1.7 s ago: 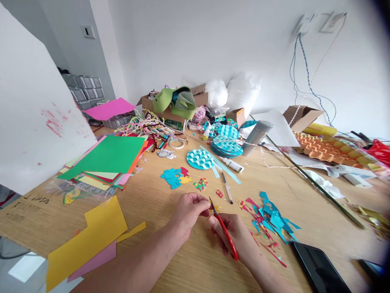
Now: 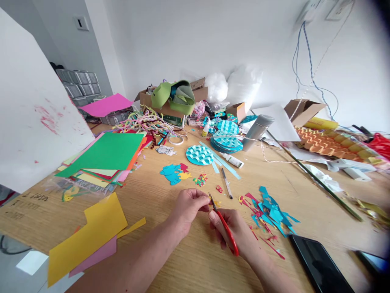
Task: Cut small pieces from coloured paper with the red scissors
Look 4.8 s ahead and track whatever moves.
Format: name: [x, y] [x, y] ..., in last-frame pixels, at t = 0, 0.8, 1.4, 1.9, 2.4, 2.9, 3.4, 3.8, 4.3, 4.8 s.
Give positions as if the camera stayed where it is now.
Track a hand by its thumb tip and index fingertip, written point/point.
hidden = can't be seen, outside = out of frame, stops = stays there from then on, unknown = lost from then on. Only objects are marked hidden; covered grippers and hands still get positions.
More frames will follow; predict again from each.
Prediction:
red scissors: [224, 224] [224, 223] [224, 223] [224, 224] [230, 217] [243, 204] [217, 222] [262, 237] [221, 204] outside
small yellow paper piece: [210, 200] [211, 201] [210, 201] [209, 201] [203, 195] [197, 203] stops
yellow paper trimmings: hidden [218, 204] [218, 204] [218, 204] [218, 204] [218, 204] [209, 215] [242, 240] [242, 240] hidden
left hand: [212, 199]/[209, 200] [211, 198]/[210, 200] [211, 199]/[209, 199] [210, 199]/[210, 200] [204, 192]/[204, 195] [191, 198]/[194, 202] [189, 194]/[192, 197] [191, 192]/[194, 196] [191, 184]/[195, 181] [188, 179]/[191, 174]
right hand: [204, 215]/[214, 232] [204, 213]/[214, 231] [204, 215]/[216, 233] [204, 216]/[218, 233] [210, 208]/[220, 226] [227, 193]/[227, 202] [217, 220]/[213, 221] [252, 222]/[247, 221] [220, 199]/[217, 197] [249, 289]/[233, 263]

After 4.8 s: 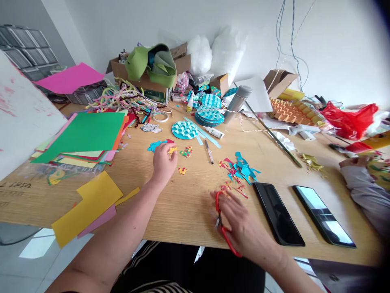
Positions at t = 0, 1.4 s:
red scissors: [222, 224] [212, 186]
left hand: [175, 151]/[177, 146] [168, 143]/[166, 137]
right hand: [223, 218]/[212, 206] [205, 181]/[213, 181]

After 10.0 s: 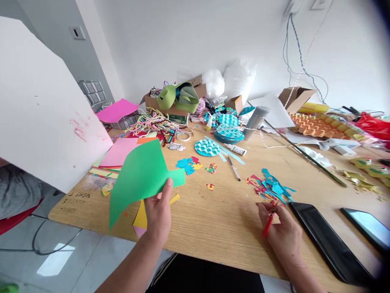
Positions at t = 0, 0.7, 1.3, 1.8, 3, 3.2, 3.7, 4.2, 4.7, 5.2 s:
red scissors: [269, 219] [220, 192] [223, 181] [239, 167] [240, 175] [232, 178] [222, 190] [214, 194] stops
large green paper sheet: [141, 175] [156, 187] [169, 158] [178, 151] [180, 152] [179, 151] [180, 152] [180, 153] stops
left hand: [170, 179]/[167, 175] [192, 187]/[198, 183] [182, 179]/[176, 172] [199, 160]/[195, 155] [192, 160]/[190, 151] [193, 160]/[190, 151] [193, 160]/[191, 153] [192, 160]/[190, 155] [197, 160]/[194, 152] [196, 160]/[193, 151]
right hand: [259, 208]/[260, 208] [202, 187]/[206, 191] [206, 178]/[211, 180] [224, 159]/[225, 166] [229, 164]/[223, 168] [222, 166]/[214, 173] [210, 182]/[210, 194] [200, 186]/[207, 202] [203, 184]/[206, 198] [202, 182]/[206, 199]

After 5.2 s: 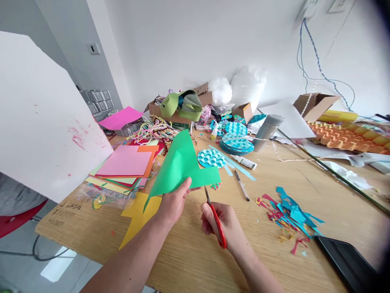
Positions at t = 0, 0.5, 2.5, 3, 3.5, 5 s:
large green paper sheet: [179, 167] [185, 169] [185, 172] [186, 174] [185, 174] [181, 170]
left hand: [193, 176]/[191, 164] [199, 182]/[199, 171] [201, 187]/[200, 183] [203, 190]/[202, 188] [202, 191]/[199, 184] [198, 182]/[197, 174]
right hand: [199, 203]/[205, 224] [201, 203]/[205, 222] [201, 199]/[209, 222] [203, 198]/[208, 220] [204, 197]/[207, 220] [194, 212]/[206, 232]

